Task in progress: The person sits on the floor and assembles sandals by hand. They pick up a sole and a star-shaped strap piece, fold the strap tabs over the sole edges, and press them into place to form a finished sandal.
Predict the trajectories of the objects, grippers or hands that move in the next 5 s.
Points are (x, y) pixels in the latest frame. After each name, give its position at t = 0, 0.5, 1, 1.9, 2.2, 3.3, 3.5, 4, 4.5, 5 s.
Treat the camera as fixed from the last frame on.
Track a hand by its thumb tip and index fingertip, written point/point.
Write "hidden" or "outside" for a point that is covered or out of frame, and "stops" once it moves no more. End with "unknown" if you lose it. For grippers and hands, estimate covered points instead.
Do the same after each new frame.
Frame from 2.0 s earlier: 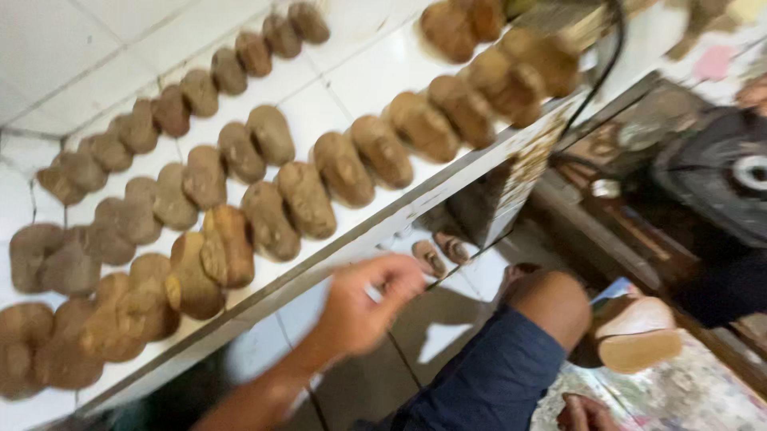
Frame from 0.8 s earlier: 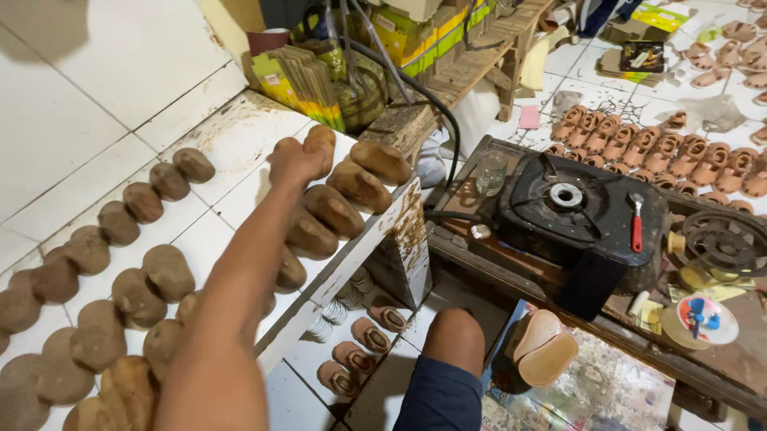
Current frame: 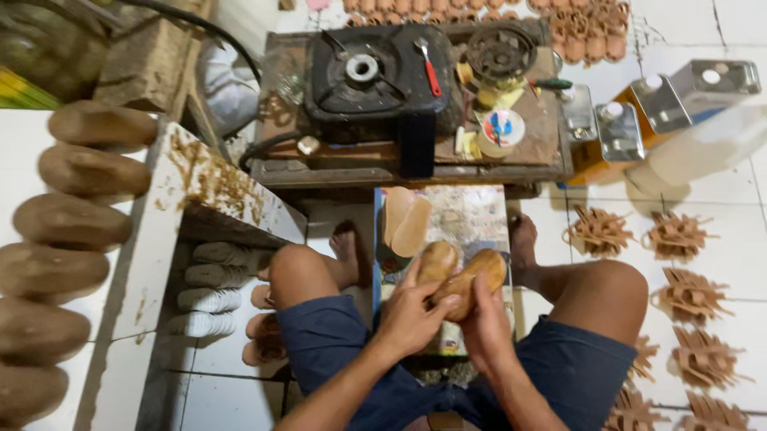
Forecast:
glossy amber wooden shoe last: (472, 281) (489, 291) (475, 292) (446, 249) (461, 261) (493, 345) (499, 356) (493, 294) (553, 286) (666, 374)
tan sandal sole: (411, 227) (411, 227) (414, 226) (418, 232) (443, 220) (489, 293) (495, 305) (483, 246) (513, 245) (607, 340)
left hand: (453, 297)/(448, 279) (456, 276)/(458, 259) (412, 213)/(405, 196) (433, 277)/(411, 244) (486, 301)/(429, 223) (495, 387)/(484, 287) (503, 408)/(492, 296) (520, 355)/(470, 245) (525, 337)/(480, 245) (595, 392)/(574, 309)
right hand: (486, 277)/(475, 260) (503, 276)/(480, 274) (481, 281)/(469, 277) (446, 281)/(464, 241) (463, 304)/(498, 263) (525, 306)/(476, 288) (528, 316)/(478, 293) (483, 332)/(524, 305) (524, 340)/(553, 310) (652, 359)/(712, 401)

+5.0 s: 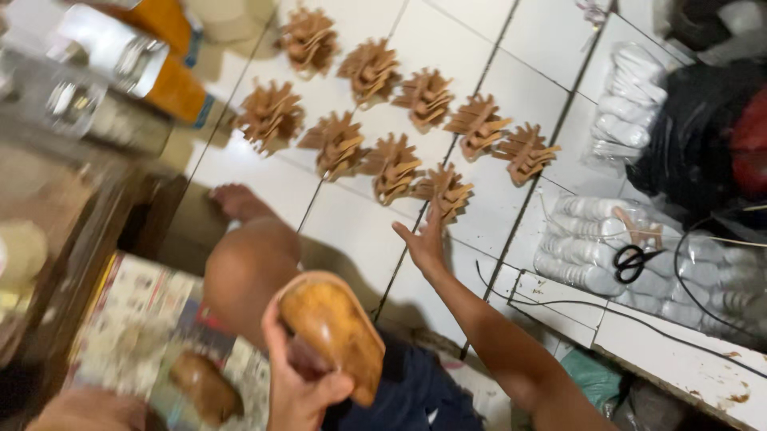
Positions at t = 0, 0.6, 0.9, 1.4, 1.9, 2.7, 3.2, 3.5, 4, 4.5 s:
glossy amber wooden shoe last: (333, 335) (355, 344) (366, 334) outside (216, 425) (174, 341) outside outside outside outside
tan sandal sole: (324, 280) (343, 306) (358, 282) (177, 411) (175, 412) hidden hidden outside outside hidden
stack of tan star-shaped strap pieces: (442, 192) (444, 186) (459, 220) (189, 234) (119, 329) (97, 362) stops
single tan star-shaped strap piece: hidden hidden hidden hidden hidden (14, 384) (205, 365) (202, 408) (229, 428) (221, 392)
left hand: (340, 384)/(279, 293) (342, 357)/(286, 294) (381, 381)/(321, 293) outside/(178, 410) outside/(179, 411) (221, 348)/(141, 300) outside outside outside outside
right hand: (377, 209)/(435, 172) (428, 192)/(456, 174) (450, 214)/(457, 204) (244, 271)/(216, 291) (113, 323)/(138, 315) (20, 372)/(23, 352) (193, 397)/(164, 380) outside/(184, 426) outside (226, 399)/(226, 384)

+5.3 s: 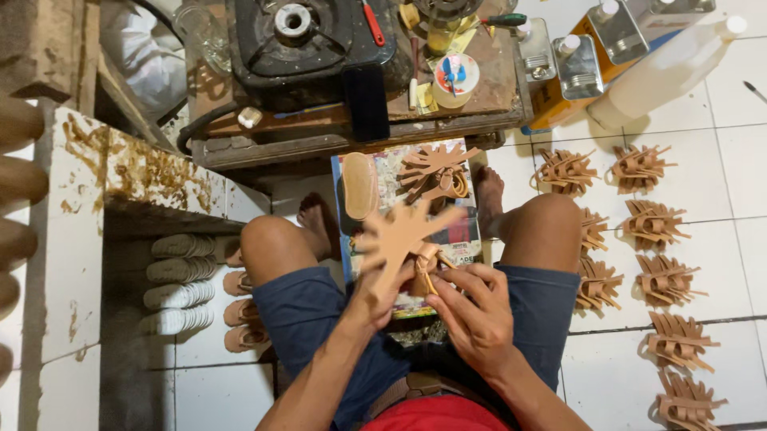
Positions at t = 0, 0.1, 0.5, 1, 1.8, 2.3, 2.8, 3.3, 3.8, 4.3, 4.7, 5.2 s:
glossy amber wooden shoe last: (410, 269) (416, 270) (421, 263) (433, 297) (422, 367) (430, 427) (433, 425) stops
single tan star-shaped strap piece: (405, 239) (404, 243) (419, 230) (439, 257) (424, 333) (434, 397) (433, 391) stops
left hand: (417, 259)/(412, 235) (415, 262)/(422, 247) (434, 278)/(425, 242) (447, 314)/(435, 247) (437, 389)/(418, 304) outside/(421, 359) (404, 420)/(411, 368) (421, 407)/(418, 371) (424, 407)/(416, 369) (422, 412)/(418, 371) (422, 410)/(418, 372) (425, 416)/(417, 375)
right hand: (432, 297)/(438, 281) (433, 295)/(440, 280) (435, 291)/(450, 280) (467, 288)/(507, 247) (439, 341)/(440, 336) (445, 411)/(439, 363) (438, 406)/(430, 366) (443, 407)/(427, 367) (440, 403)/(432, 370) (440, 407)/(428, 366) stops

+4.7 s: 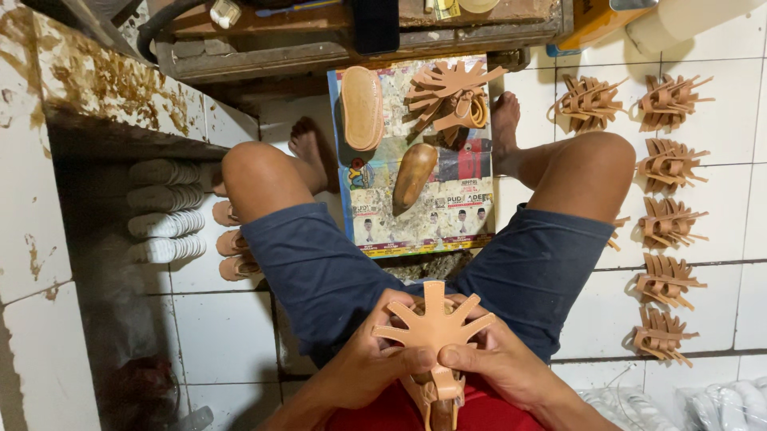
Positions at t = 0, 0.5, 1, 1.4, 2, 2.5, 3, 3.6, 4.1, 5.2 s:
glossy amber wooden shoe last: (439, 365) (438, 367) (431, 373) (415, 373) (414, 371) (407, 375) (404, 387) (445, 374) (457, 381) (449, 353)
tan sandal sole: hidden hidden hidden (402, 306) (405, 312) (402, 314) (388, 327) hidden hidden hidden
single tan star-shaped strap piece: (434, 332) (434, 332) (424, 336) (401, 342) (394, 342) (385, 347) (385, 365) (442, 334) (475, 345) (456, 314)
left hand: (426, 353)/(421, 313) (429, 357)/(420, 317) (418, 365)/(407, 314) (396, 366)/(379, 310) (387, 365)/(370, 305) (378, 367)/(369, 305) (363, 376)/(357, 317) (433, 362)/(425, 308) (454, 359)/(445, 331) (415, 315)/(428, 305)
right hand: (447, 352)/(428, 308) (446, 352)/(430, 309) (448, 359)/(434, 299) (445, 341)/(438, 340) (443, 339)/(433, 347) (434, 343)/(421, 345) (428, 360)/(408, 324) (461, 357)/(442, 293) (491, 356)/(465, 313) (478, 321)/(452, 281)

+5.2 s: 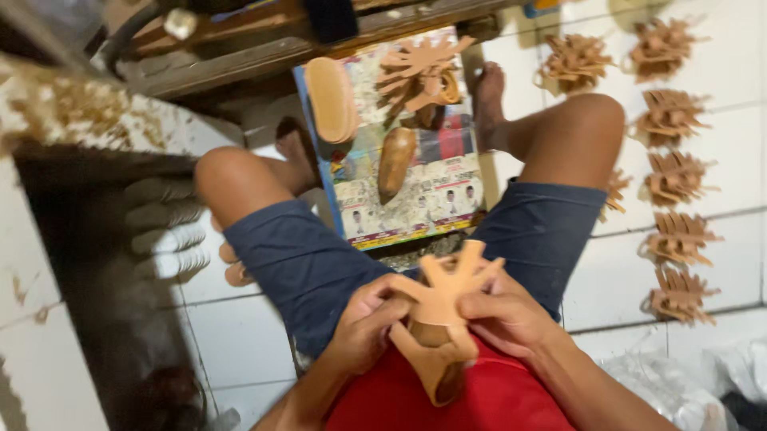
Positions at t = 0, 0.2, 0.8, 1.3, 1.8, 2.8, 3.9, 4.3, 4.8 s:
glossy amber wooden shoe last: (439, 335) (437, 332) (467, 347) (470, 364) (475, 373) (429, 355) (432, 359) (434, 360) (443, 376)
tan sandal sole: hidden hidden hidden (491, 313) (500, 330) hidden hidden hidden (448, 359)
single tan star-shaped strap piece: (443, 296) (444, 292) (487, 317) (487, 346) (486, 363) (426, 321) (434, 339) (438, 341) (450, 379)
left hand: (403, 302)/(417, 290) (407, 302)/(419, 292) (442, 308)/(447, 316) (444, 330)/(450, 335) (448, 340)/(457, 326) (425, 328)/(414, 295) (427, 351)/(416, 309) (431, 359)/(420, 317) (443, 407)/(431, 363)
right hand: (461, 301)/(436, 263) (464, 302)/(440, 265) (517, 322)/(485, 289) (517, 360)/(483, 317) (514, 382)/(489, 330) (443, 331)/(420, 260) (452, 295)/(445, 274) (463, 329)/(447, 301) (483, 372)/(462, 351)

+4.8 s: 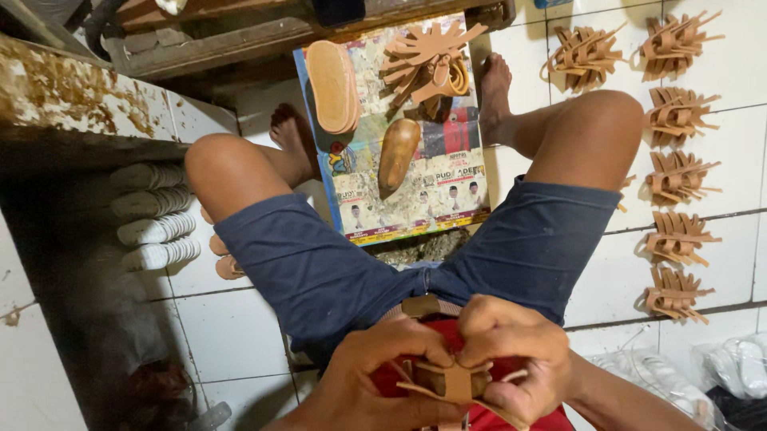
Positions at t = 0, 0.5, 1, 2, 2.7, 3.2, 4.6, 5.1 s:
glossy amber wooden shoe last: (449, 385) (430, 353) (419, 359) (429, 361) (448, 401) (459, 365) (445, 381) (440, 349)
tan sandal sole: (455, 368) (430, 302) hidden hidden hidden hidden hidden hidden
single tan star-shaped strap piece: (457, 389) (429, 337) (411, 341) (430, 339) (458, 403) (463, 345) (447, 369) (436, 322)
left hand: (451, 420)/(438, 373) (417, 340)/(413, 299) (388, 346)/(390, 308) (421, 340)/(422, 304) (448, 421)/(458, 360) (441, 345)/(432, 322) (429, 339)/(446, 313) (431, 325)/(449, 297)
right hand: (490, 381)/(470, 359) (485, 313)/(447, 284) (440, 307)/(435, 314) (465, 308)/(463, 303) (485, 382)/(400, 292) (486, 344)/(473, 300) (478, 391)/(470, 259) (454, 326)/(451, 232)

